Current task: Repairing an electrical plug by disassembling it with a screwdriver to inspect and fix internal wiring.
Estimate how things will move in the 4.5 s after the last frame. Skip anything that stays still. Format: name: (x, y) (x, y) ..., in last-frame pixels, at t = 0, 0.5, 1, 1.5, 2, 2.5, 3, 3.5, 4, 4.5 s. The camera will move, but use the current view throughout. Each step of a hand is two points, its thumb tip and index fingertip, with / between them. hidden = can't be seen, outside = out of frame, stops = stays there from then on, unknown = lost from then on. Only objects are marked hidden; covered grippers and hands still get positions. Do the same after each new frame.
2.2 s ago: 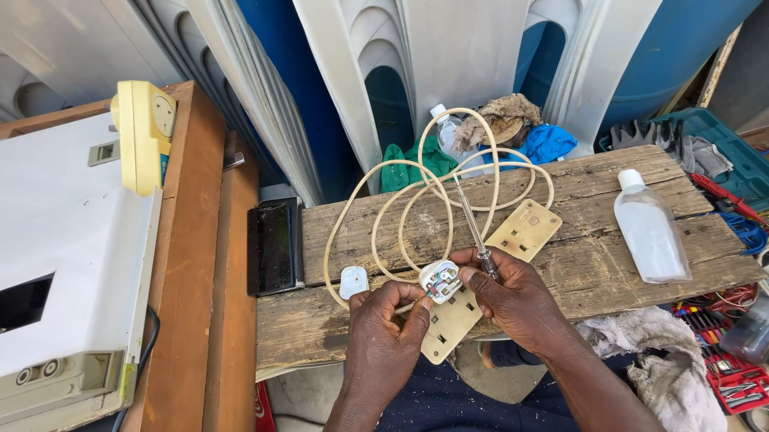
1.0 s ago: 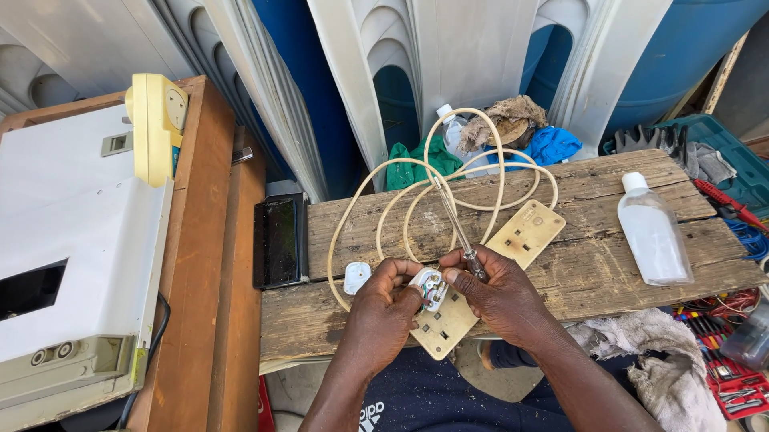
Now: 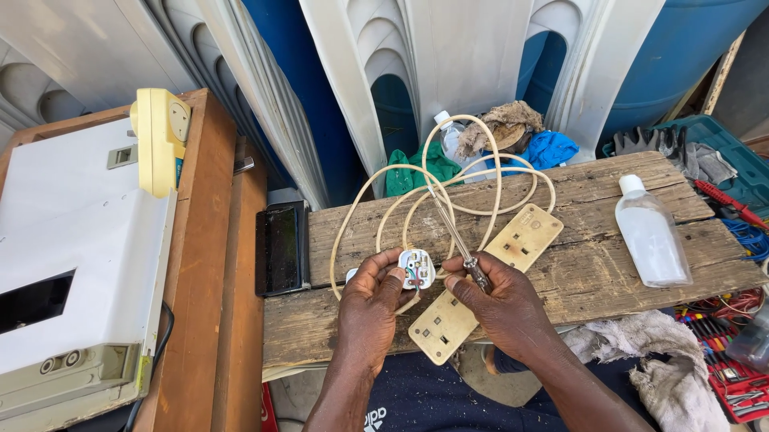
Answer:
clear-handled tester screwdriver: (459, 240) (454, 235) (457, 232) (461, 240) (514, 272) (525, 284) (516, 290) (505, 298) (505, 299) (499, 303)
left hand: (400, 271)/(401, 251) (403, 279)/(406, 241) (418, 302)/(404, 243) (414, 298)/(403, 248) (414, 291)/(401, 248) stops
right hand: (452, 280)/(446, 270) (436, 278)/(433, 262) (438, 279)/(435, 265) (454, 283)/(448, 264) (532, 298)/(524, 279) (556, 290)/(575, 267) (549, 297)/(567, 282) (528, 306)/(547, 290) (530, 306)/(549, 293) (511, 309)/(531, 302)

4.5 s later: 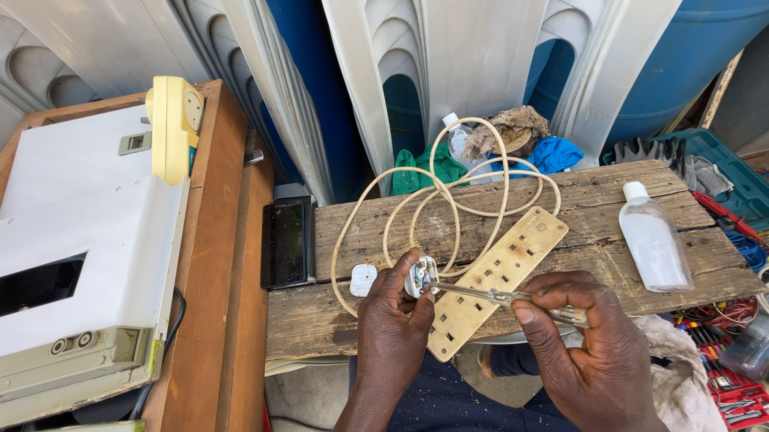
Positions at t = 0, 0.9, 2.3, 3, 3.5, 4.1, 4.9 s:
clear-handled tester screwdriver: (512, 301) (512, 301) (489, 310) (512, 294) (508, 278) (508, 279) (492, 279)
right hand: (524, 307)/(544, 300) (530, 305)/(549, 297) (503, 334)/(499, 297) (532, 313)/(544, 283) (529, 288)/(544, 266) (527, 285)/(547, 272) (513, 291)/(512, 257)

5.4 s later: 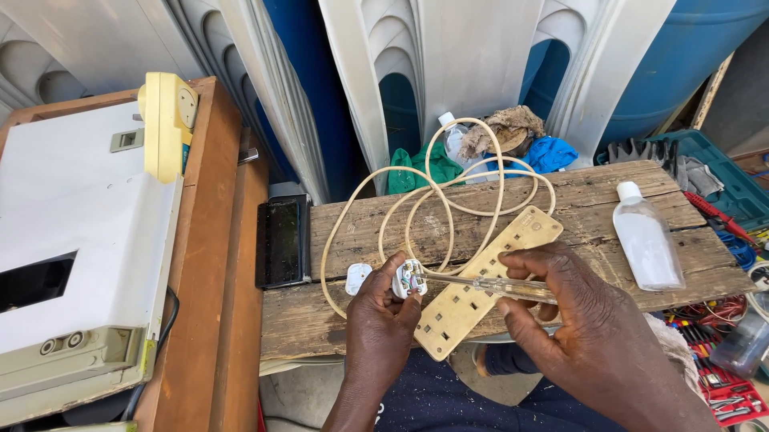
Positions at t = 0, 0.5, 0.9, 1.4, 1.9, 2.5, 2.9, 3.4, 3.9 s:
white three-pin plug body: (410, 278) (416, 280) (414, 280) (407, 269) (396, 272) (356, 277) (344, 282) (352, 286) (358, 286)
clear-handled tester screwdriver: (493, 286) (488, 285) (489, 281) (496, 315) (504, 345) (477, 306) (453, 290) stops
left hand: (417, 294)/(404, 254) (424, 297)/(410, 254) (423, 295)/(406, 252) (394, 280)/(392, 246) (374, 273)/(383, 243) (361, 267)/(361, 252) (329, 263)/(350, 262) (342, 264)/(361, 266) (346, 264)/(365, 267)
right hand: (506, 309)/(503, 260) (509, 302)/(505, 289) (510, 295)/(512, 286) (551, 253)/(542, 265) (459, 267)/(446, 270) (517, 247)/(493, 268) (517, 284)/(489, 271) (505, 292)/(482, 281) (509, 289)/(488, 274)

